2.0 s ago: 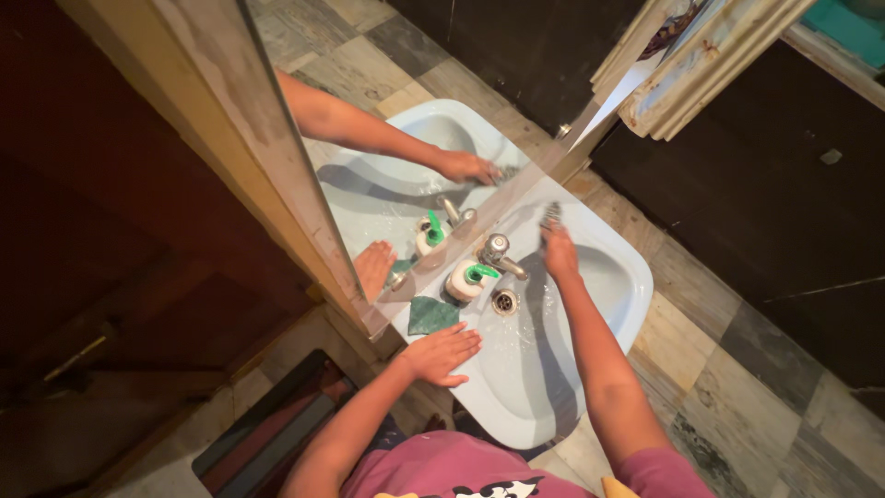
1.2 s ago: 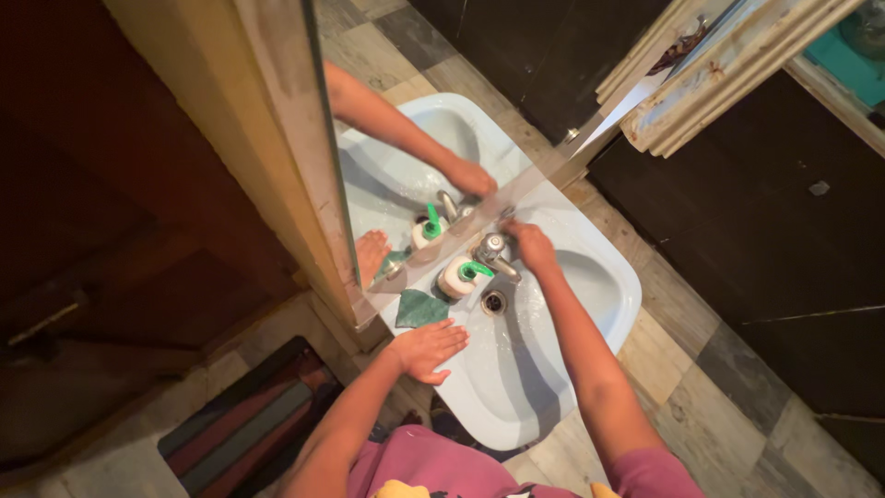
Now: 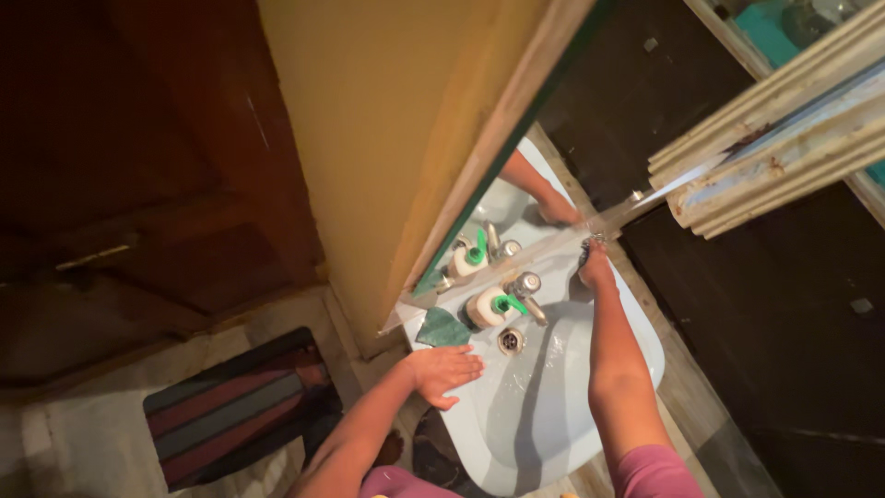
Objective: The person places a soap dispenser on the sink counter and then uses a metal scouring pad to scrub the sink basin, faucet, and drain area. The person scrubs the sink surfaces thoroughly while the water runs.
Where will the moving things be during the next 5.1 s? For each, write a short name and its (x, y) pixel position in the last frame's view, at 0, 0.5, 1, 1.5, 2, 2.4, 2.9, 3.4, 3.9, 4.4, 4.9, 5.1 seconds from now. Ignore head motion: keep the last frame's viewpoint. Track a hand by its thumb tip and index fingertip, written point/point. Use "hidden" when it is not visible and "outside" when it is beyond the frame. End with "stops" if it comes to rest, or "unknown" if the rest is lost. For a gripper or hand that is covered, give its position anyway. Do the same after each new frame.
metal scouring pad: (593, 245) (659, 343) (561, 256) (623, 310) (565, 258) (555, 281) (607, 278) (615, 333) (624, 393) (567, 395) (608, 381) (614, 369)
right hand: (586, 260)/(592, 232) (648, 339)/(665, 330) (563, 302)/(552, 260) (608, 346)/(616, 309) (560, 298)/(557, 260) (576, 324)/(554, 292) (579, 318)/(600, 275) (620, 392)/(660, 387) (593, 413)/(619, 384) (548, 427)/(559, 400) (608, 401)/(601, 390) (602, 382)/(605, 376)

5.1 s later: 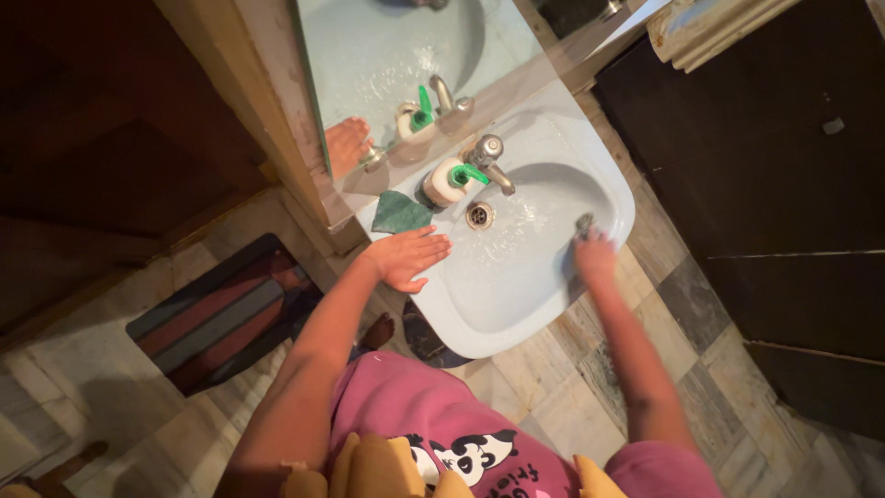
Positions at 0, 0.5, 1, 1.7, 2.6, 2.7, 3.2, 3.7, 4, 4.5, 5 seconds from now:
metal scouring pad: (585, 225) (482, 281) (514, 235) (568, 199) (551, 235) (514, 260) (591, 217) (477, 311) (508, 288) (556, 252) (475, 203)
right hand: (573, 239)/(576, 233) (500, 294)/(484, 287) (503, 246)/(504, 223) (555, 231)/(562, 200) (535, 246)/(540, 244) (499, 269)/(500, 273) (594, 225)/(595, 225) (492, 332)/(478, 318) (530, 277)/(530, 275) (539, 254)/(546, 252) (476, 195)/(476, 187)

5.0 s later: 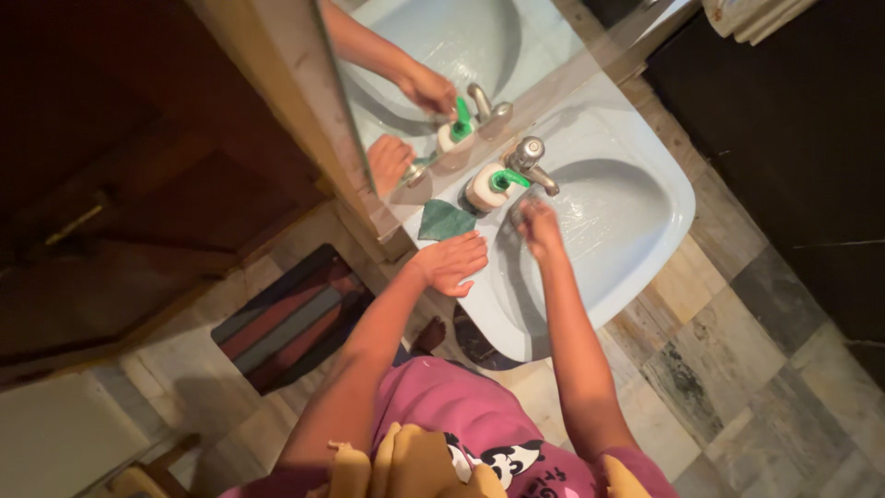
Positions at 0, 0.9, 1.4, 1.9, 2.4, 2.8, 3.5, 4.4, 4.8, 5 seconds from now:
metal scouring pad: (524, 209) (568, 172) (524, 192) (525, 194) (524, 194) (502, 244) (499, 240) (494, 252) (597, 201) (598, 200)
right hand: (524, 200)/(524, 193) (554, 189)/(575, 164) (505, 209)/(513, 176) (524, 203)/(535, 182) (522, 204)/(535, 182) (494, 244)/(496, 239) (488, 253)/(485, 238) (494, 269)/(491, 266) (558, 202)/(566, 193) (571, 213)/(586, 201)

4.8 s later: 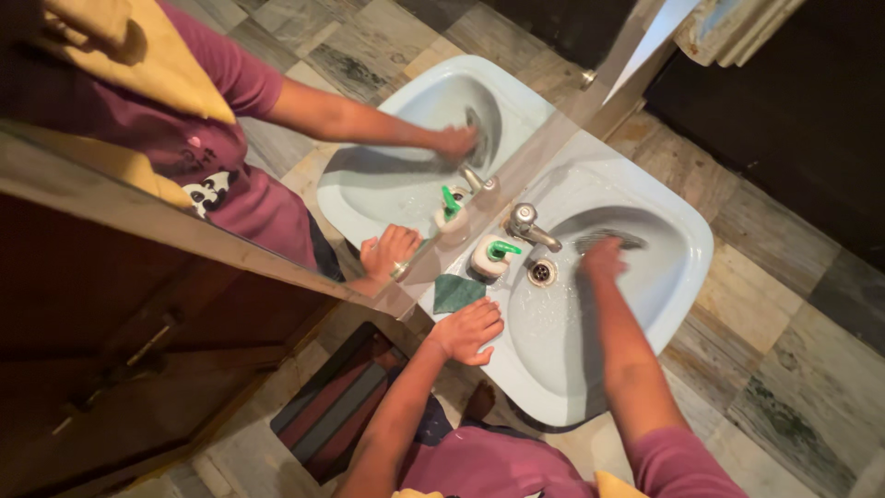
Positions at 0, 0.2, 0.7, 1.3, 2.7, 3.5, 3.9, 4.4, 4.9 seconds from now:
metal scouring pad: (613, 241) (614, 240) (551, 301) (528, 307) (529, 316) (535, 316) (649, 238) (524, 302) (627, 225)
right hand: (574, 250)/(581, 240) (590, 258)/(603, 242) (563, 324)/(555, 309) (537, 342)/(523, 310) (532, 346)/(528, 326) (543, 344)/(539, 325) (658, 256)/(659, 239) (533, 339)/(519, 314) (605, 262)/(622, 235)

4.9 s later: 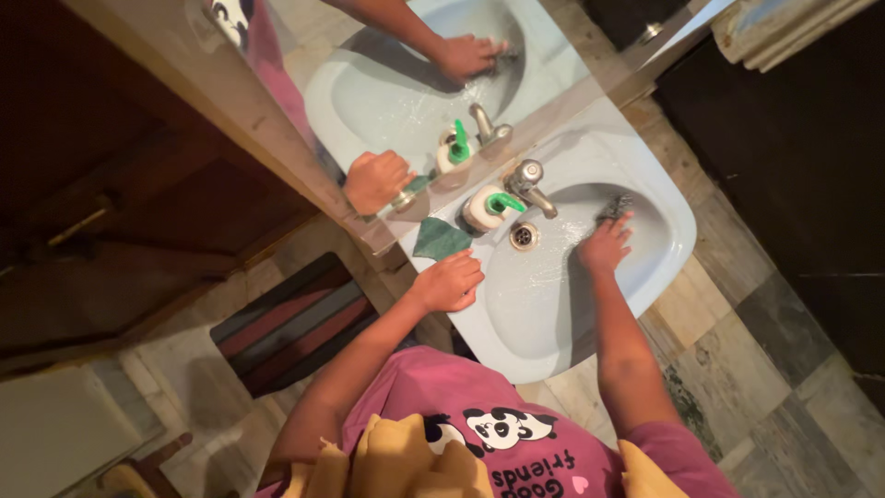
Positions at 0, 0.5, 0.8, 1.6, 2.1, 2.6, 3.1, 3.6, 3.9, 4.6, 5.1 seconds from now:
metal scouring pad: (615, 210) (500, 279) (524, 241) (530, 233) (538, 230) (518, 242) (604, 200) (616, 149) (539, 156) (639, 172) (561, 138)
right hand: (583, 241)/(607, 218) (512, 313)/(501, 281) (525, 272)/(525, 246) (537, 240)/(537, 237) (548, 221)/(542, 220) (506, 247)/(511, 242) (599, 183)/(611, 186) (601, 184)/(612, 153) (550, 189)/(535, 170) (633, 197)/(633, 179) (558, 167)/(552, 151)

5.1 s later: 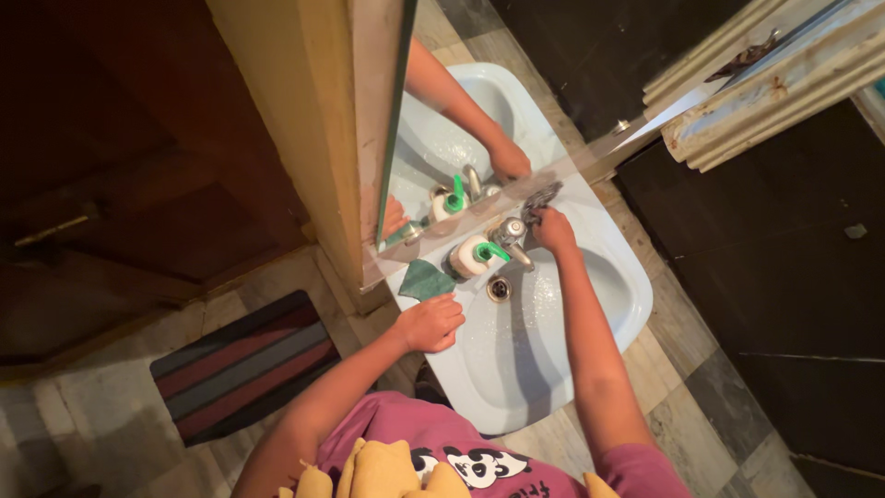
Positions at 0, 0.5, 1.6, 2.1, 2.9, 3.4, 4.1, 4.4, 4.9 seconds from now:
metal scouring pad: (541, 201) (511, 284) (538, 274) (511, 292) (577, 291) (477, 307) (490, 291) (571, 266) (494, 287)
right hand: (537, 226)/(532, 211) (519, 296)/(517, 290) (520, 284)/(524, 276) (526, 308)/(514, 300) (565, 304)/(572, 301) (476, 308)/(477, 301) (481, 290)/(483, 288) (572, 250)/(568, 252) (481, 306)/(480, 287)

